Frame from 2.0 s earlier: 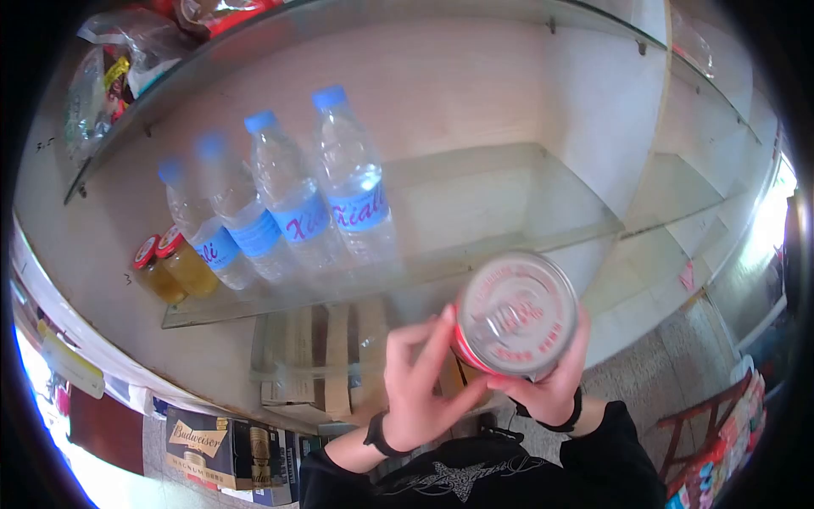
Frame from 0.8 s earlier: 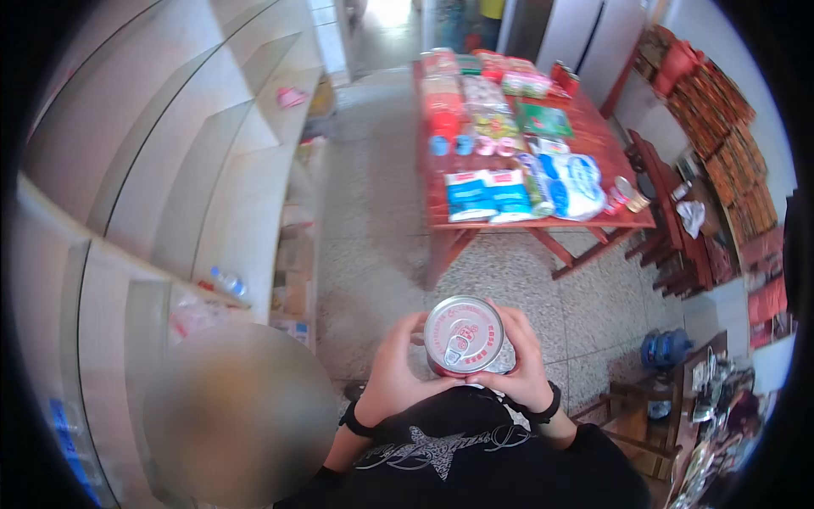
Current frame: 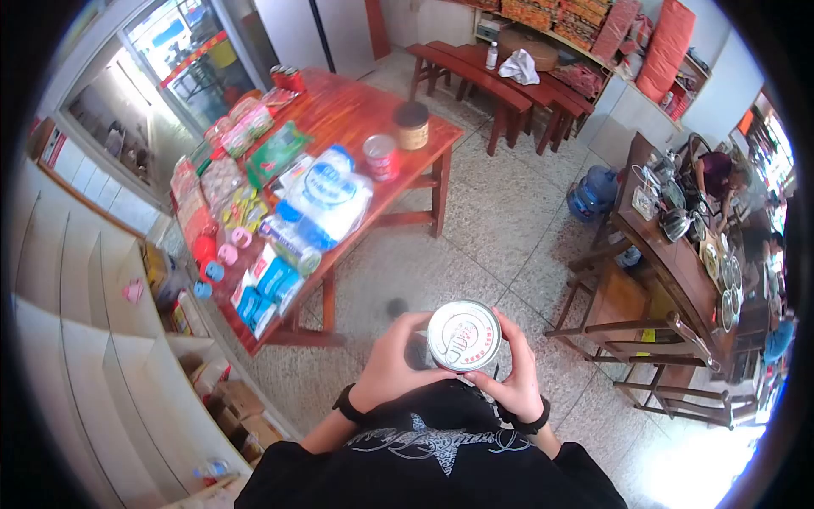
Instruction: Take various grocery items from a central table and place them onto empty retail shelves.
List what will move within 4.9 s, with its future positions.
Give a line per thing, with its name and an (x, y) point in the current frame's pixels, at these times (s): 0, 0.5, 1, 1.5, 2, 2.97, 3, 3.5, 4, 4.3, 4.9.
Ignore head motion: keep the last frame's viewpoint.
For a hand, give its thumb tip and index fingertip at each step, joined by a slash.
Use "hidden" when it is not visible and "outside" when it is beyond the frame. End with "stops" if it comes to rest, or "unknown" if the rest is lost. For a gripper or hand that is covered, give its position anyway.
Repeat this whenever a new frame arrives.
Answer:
red can with silver pull-tab lid: (463, 337) (440, 217) (428, 160) (426, 151) (415, 144) (426, 135) stops
left hand: (452, 371)/(432, 311) (426, 242)/(415, 192) (426, 178)/(404, 149) (429, 164)/(404, 144) (421, 161)/(401, 140) (442, 289)/(406, 296) (444, 307)/(409, 318) (499, 475)/(488, 506) outside outside outside
right hand: (461, 376)/(495, 308) (428, 250)/(465, 197) (429, 181)/(440, 142) (441, 163)/(422, 136) (430, 151)/(416, 132) (438, 251)/(419, 247) (439, 265)/(420, 262) (459, 447)/(442, 458) outside outside outside

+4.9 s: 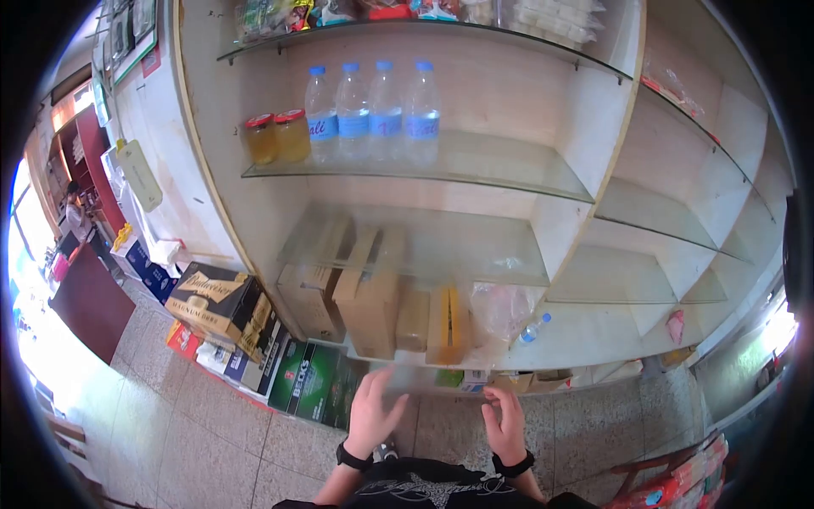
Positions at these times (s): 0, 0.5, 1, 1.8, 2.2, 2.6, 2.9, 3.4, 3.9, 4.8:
water bottle with blue cap: (422, 115) (422, 115) (422, 115) (466, 167) (450, 187) (426, 250) (461, 315) outside hidden hidden
left hand: (403, 394)/(390, 363) (381, 293)/(380, 266) (421, 168)/(410, 128) (445, 176)/(429, 130) (443, 225)/(432, 185) (416, 300)/(417, 278) (428, 351)/(447, 324) outside unknown
right hand: (483, 404)/(488, 387) (468, 283)/(478, 264) (447, 147)/(457, 124) (443, 188)/(447, 165) (441, 216)/(456, 186) (416, 287)/(445, 269) (436, 346)/(483, 331) outside unknown

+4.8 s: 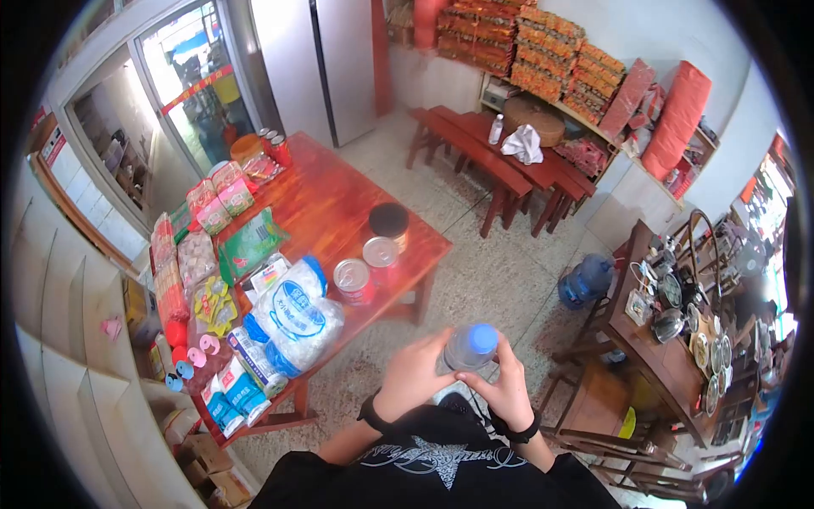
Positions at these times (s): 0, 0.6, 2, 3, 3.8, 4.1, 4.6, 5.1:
water bottle with blue cap: (469, 349) (442, 239) (396, 223) (393, 206) stops
left hand: (462, 369)/(452, 323) (436, 256)/(417, 230) (434, 247)/(399, 229) outside outside outside unknown
right hand: (458, 373)/(485, 325) (437, 256)/(438, 224) (400, 231)/(396, 199) (458, 438)/(451, 432) outside outside unknown

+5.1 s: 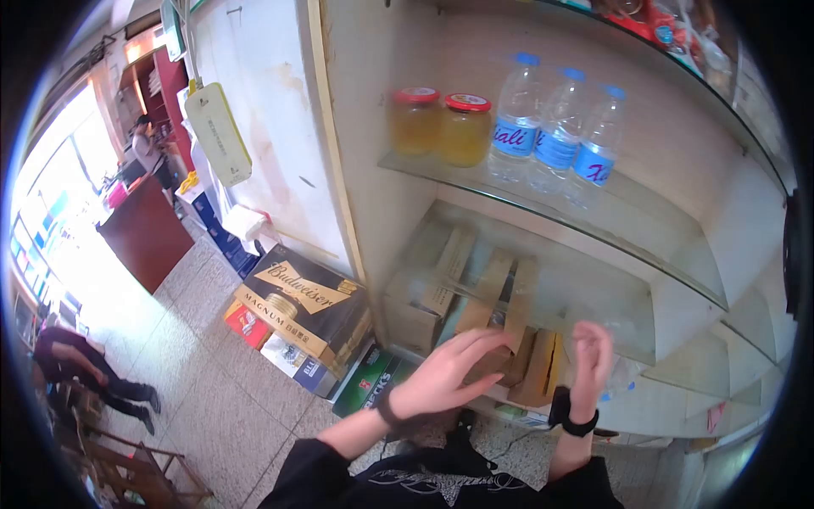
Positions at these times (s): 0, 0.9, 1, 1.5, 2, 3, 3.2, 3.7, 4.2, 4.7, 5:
water bottle with blue cap: (598, 149) (606, 155) (615, 165) (597, 288) (589, 407) hidden hidden hidden hidden hidden hidden
left hand: (496, 374)/(508, 333) (603, 215)/(585, 153) (597, 218)/(592, 159) (576, 323)/(572, 256) (559, 434)/(582, 381) unknown
right hand: (579, 338)/(582, 323) (616, 200)/(626, 168) (616, 210)/(629, 174) (604, 319)/(617, 281) (569, 431)/(610, 407) unknown

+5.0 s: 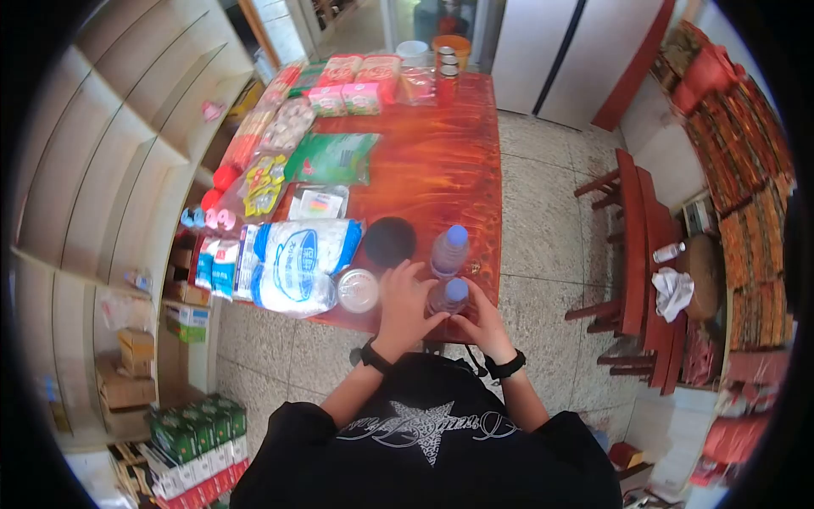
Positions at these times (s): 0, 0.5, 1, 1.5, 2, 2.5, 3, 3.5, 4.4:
left hand: (441, 309)/(434, 279) (442, 312)/(436, 275) (356, 350)/(344, 353) (239, 466)/(233, 469) (227, 502)/(229, 508) (162, 468)/(166, 474) (144, 442)/(144, 444) (116, 443)/(113, 443) unknown
right hand: (452, 314)/(462, 275) (452, 314)/(464, 277) (447, 343)/(456, 313) (255, 447)/(239, 436) (204, 474)/(190, 468) (144, 419)/(146, 418) (133, 397)/(135, 398) (112, 409)/(110, 408) (50, 382)/(47, 374)

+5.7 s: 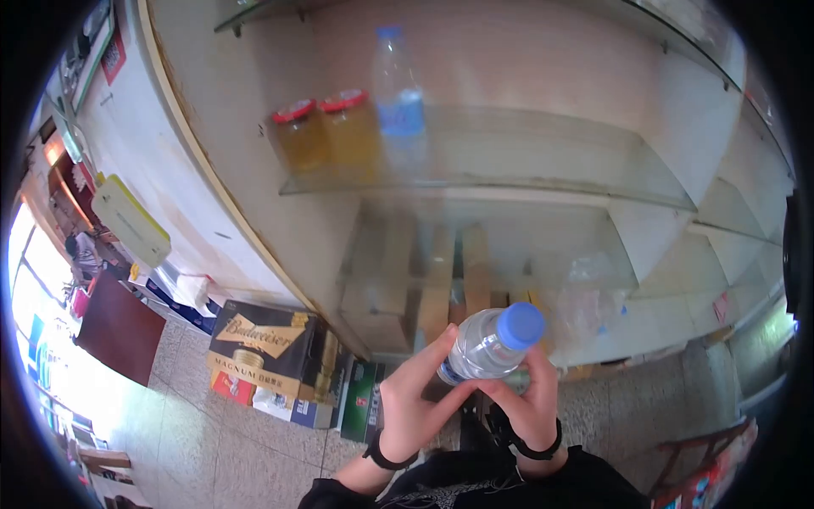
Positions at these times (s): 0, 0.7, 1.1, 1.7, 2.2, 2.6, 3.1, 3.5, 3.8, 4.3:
water bottle with blue cap: (487, 346) outside hidden hidden hidden hidden hidden hidden hidden hidden
left hand: (474, 380)/(451, 325) outside/(647, 498) unknown
right hand: (474, 380)/(503, 320) outside unknown

